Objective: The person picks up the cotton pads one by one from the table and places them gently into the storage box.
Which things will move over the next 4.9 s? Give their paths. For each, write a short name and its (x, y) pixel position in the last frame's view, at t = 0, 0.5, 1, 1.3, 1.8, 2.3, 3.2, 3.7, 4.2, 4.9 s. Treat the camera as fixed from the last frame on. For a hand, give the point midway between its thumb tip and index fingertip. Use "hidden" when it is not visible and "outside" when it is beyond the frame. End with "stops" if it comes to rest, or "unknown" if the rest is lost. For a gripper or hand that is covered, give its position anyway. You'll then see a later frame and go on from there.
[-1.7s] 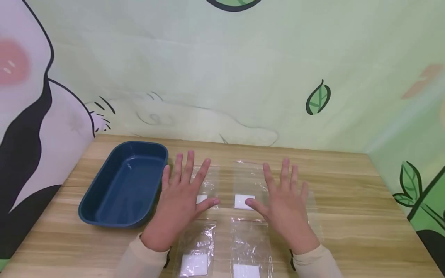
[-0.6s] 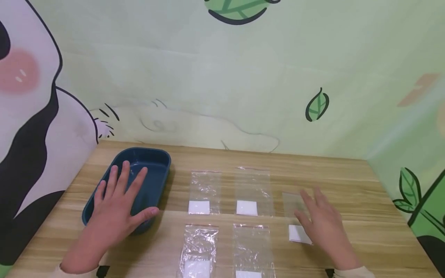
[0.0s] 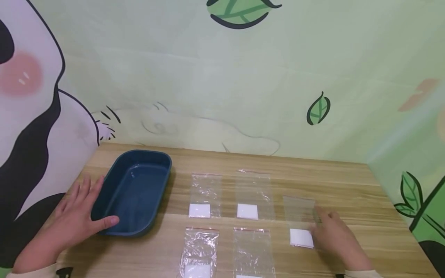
clear zip bag with cotton pad: (302, 223) (302, 223) (301, 221) (299, 222) (298, 220) (298, 216) (297, 213) (298, 208) (301, 201) (287, 188)
right hand: (303, 209) (299, 214) (301, 212) (303, 212) (303, 210) (298, 210) (293, 210) (296, 205) (299, 199) (286, 187)

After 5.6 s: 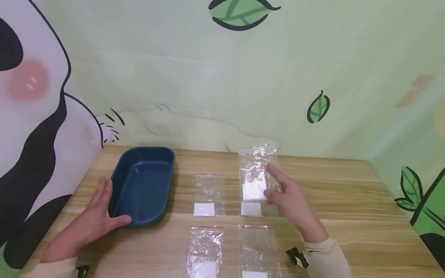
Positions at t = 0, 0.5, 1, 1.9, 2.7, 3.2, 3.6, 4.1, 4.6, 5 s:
clear zip bag with cotton pad: (259, 174) (240, 170) (219, 166) (190, 170) (173, 175) (158, 172) (137, 166) (133, 172) (140, 176) (142, 175)
right hand: (260, 174) (241, 172) (223, 167) (195, 164) (179, 167) (169, 164) (151, 158) (143, 166) (145, 177) (144, 173)

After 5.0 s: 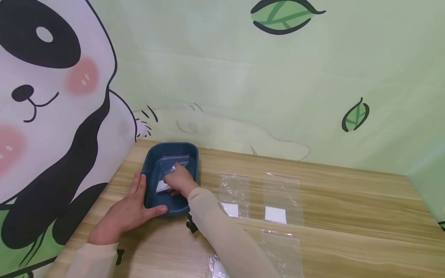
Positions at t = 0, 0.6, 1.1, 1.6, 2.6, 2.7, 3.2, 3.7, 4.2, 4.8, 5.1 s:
clear zip bag with cotton pad: (282, 199) (282, 199) (282, 199) (282, 199) (282, 199) (282, 199) (282, 199) (282, 199) (284, 193) (280, 192) (281, 187)
right hand: (172, 168) (174, 165) (171, 163) (172, 159) (272, 174) (282, 177) (291, 192) (292, 198) (288, 184) (281, 187) (283, 183)

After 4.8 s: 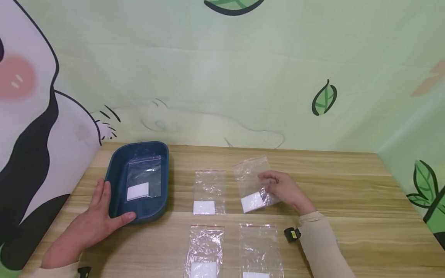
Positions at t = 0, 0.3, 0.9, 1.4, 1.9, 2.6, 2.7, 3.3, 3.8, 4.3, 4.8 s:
clear zip bag with cotton pad: (257, 184) (256, 179) (258, 174) (261, 170) (261, 164) (233, 162) (229, 162) (206, 163) (187, 164) (167, 165) (150, 169)
right hand: (257, 179) (259, 175) (260, 172) (267, 165) (266, 162) (241, 157) (237, 157) (217, 157) (199, 158) (180, 159) (164, 162)

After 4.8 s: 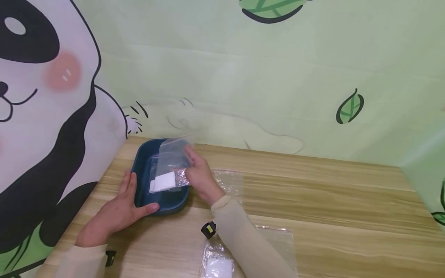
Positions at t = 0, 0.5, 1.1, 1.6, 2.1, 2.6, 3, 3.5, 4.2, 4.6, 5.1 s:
clear zip bag with cotton pad: (174, 164) (165, 166) (166, 167) (166, 171) (167, 174) stops
right hand: (186, 158) (173, 159) (175, 159) (172, 156) (160, 173) (158, 178) (159, 169) (204, 164) (242, 178) (254, 178) (282, 220)

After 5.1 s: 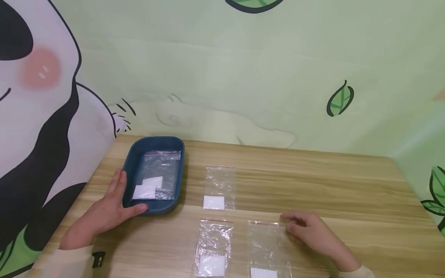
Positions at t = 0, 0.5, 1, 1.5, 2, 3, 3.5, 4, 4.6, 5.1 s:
clear zip bag with cotton pad: (269, 253) (269, 253) (271, 257) (268, 247) (268, 239) (286, 212) (289, 206) (285, 209) (283, 208) (279, 201)
right hand: (275, 214) (274, 221) (276, 225) (269, 212) (266, 220) (284, 196) (285, 198) (284, 199) (286, 195) (282, 187)

